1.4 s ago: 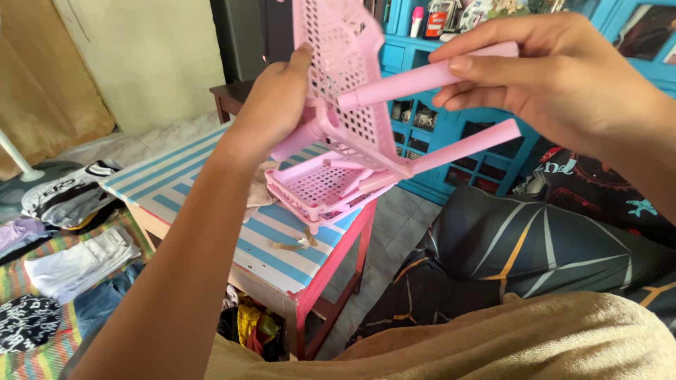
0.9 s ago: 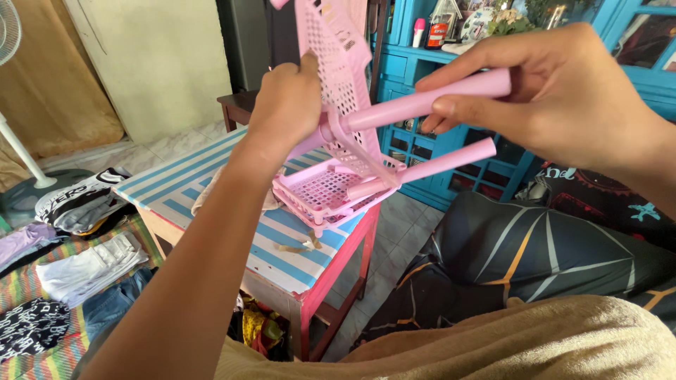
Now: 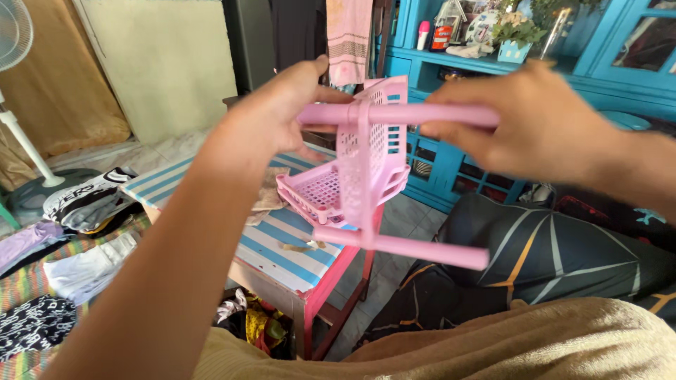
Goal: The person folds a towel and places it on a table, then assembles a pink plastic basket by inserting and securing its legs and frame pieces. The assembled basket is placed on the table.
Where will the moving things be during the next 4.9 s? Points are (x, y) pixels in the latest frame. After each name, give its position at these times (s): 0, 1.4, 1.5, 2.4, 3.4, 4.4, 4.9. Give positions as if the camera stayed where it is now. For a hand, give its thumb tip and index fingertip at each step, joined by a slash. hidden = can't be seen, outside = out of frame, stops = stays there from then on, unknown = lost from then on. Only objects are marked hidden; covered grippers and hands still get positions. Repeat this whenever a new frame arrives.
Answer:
pink perforated basket tray: (368, 158) (353, 137) (348, 121) (352, 176) (258, 153) (371, 155) (393, 165)
pink plastic leg tube: (433, 114) (400, 133) (401, 132) (451, 247) (318, 269) (376, 292) (427, 310)
pink plastic leg tube: hidden hidden hidden hidden hidden (496, 19) (509, 41)
left hand: (325, 58)/(352, 102) (300, 121)/(297, 73) (290, 122)/(274, 59) (334, 97)/(332, 110) (206, 99)/(215, 69) (390, 80)/(368, 8) (420, 102)/(410, 48)
right hand: (433, 130)/(431, 114) (406, 159)/(384, 126) (403, 147)/(381, 127) (330, 188)/(335, 189) (364, 196)/(354, 193) (490, 37)/(491, 20) (487, 56)/(491, 32)

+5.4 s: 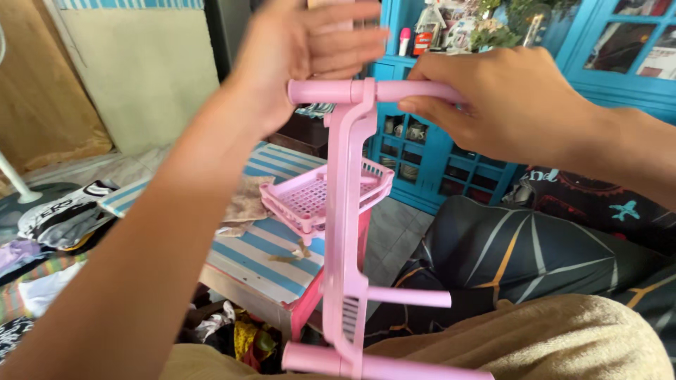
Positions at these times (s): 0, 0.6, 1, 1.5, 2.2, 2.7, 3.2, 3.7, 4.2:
pink perforated basket tray: (349, 216) (341, 242) (354, 226) (351, 155) (245, 153) (249, 167) (249, 171) (255, 165) (375, 171)
pink plastic leg tube: (423, 370) (422, 318) (422, 286) (421, 249) (320, 211) (325, 225) (327, 221) (333, 228) (447, 259)
pink plastic leg tube: (423, 92) (460, 130) (457, 113) (416, 86) (297, 93) (295, 107) (294, 112) (308, 122) (443, 132)
pink plastic leg tube: hidden hidden hidden hidden (351, 180) (350, 181) (353, 169) (397, 101) (479, 77)
left hand: outside/(368, 17) outside/(453, 7) outside/(443, 18) (285, 30)/(325, 83) (233, 60)/(227, 61) (237, 87)/(230, 88) (237, 90)/(237, 79) (249, 87)/(246, 91) (390, 89)/(386, 87)
right hand: (415, 108)/(429, 91) (432, 151)/(449, 140) (428, 132)/(460, 130) (399, 117)/(397, 89) (389, 108)/(383, 109) (373, 188)/(369, 177) (366, 172)/(369, 170) (409, 84)/(409, 86) (456, 71)/(432, 59)

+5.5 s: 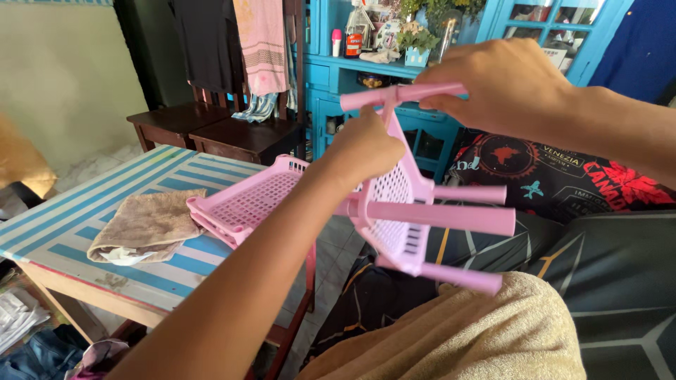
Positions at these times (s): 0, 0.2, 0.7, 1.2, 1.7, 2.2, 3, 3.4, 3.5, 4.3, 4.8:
pink perforated basket tray: (391, 195) (379, 206) (390, 178) (370, 207) (367, 198) (335, 207) (308, 212) (283, 253) (279, 255) (291, 256) (300, 195)
pink plastic leg tube: (459, 278) (435, 290) (431, 264) (417, 318) (402, 308) (373, 320) (357, 294) outside outside outside (370, 272)
pink plastic leg tube: (444, 216) (432, 224) (474, 237) (507, 287) (503, 277) (457, 273) (413, 322) (337, 366) (341, 367) (368, 345) (374, 258)
pink plastic leg tube: (431, 92) (425, 107) (441, 104) (424, 109) (431, 100) (391, 106) (376, 123) (369, 171) (367, 171) (370, 157) (337, 110)
left hand: (389, 144)/(368, 115) (382, 157)/(375, 110) (371, 106)/(350, 117) (348, 66)/(405, 82) (353, 44)/(406, 70) (276, 29)/(348, 96) (285, 12)/(361, 83) (299, 47)/(354, 118) (302, 51)/(355, 115) (306, 63)/(355, 124) (258, 74)/(263, 130)
right hand: (431, 107)/(414, 93) (415, 118)/(406, 104) (432, 117)/(430, 101) (428, 126)/(439, 105) (421, 120)/(426, 103) (377, 121)/(387, 107) (383, 151)/(398, 133) (376, 192)/(400, 190) (378, 191)/(402, 197) (372, 162)/(415, 179) (329, 127)/(360, 124)

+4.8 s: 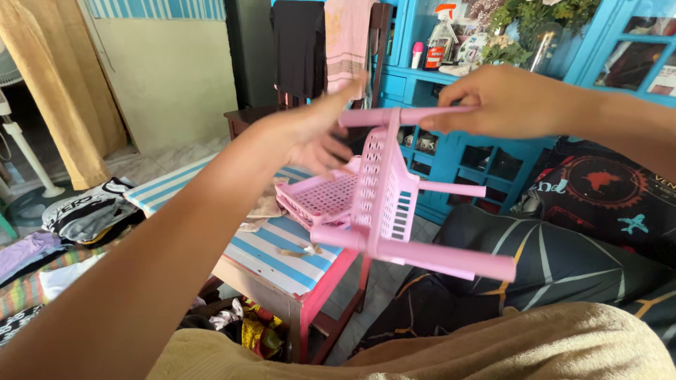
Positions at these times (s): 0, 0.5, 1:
pink perforated basket tray: (386, 190) (354, 187) (373, 187)
pink plastic leg tube: (444, 271) (462, 247) (539, 159)
pink plastic leg tube: (449, 259) (354, 204) (258, 179)
pink plastic leg tube: (438, 115) (353, 78) (264, 94)
left hand: (364, 81)/(354, 132) (315, 150)/(320, 156) (298, 170)/(317, 175)
right hand: (424, 131)/(451, 131) (448, 39)/(439, 57) (464, 119)/(435, 166)

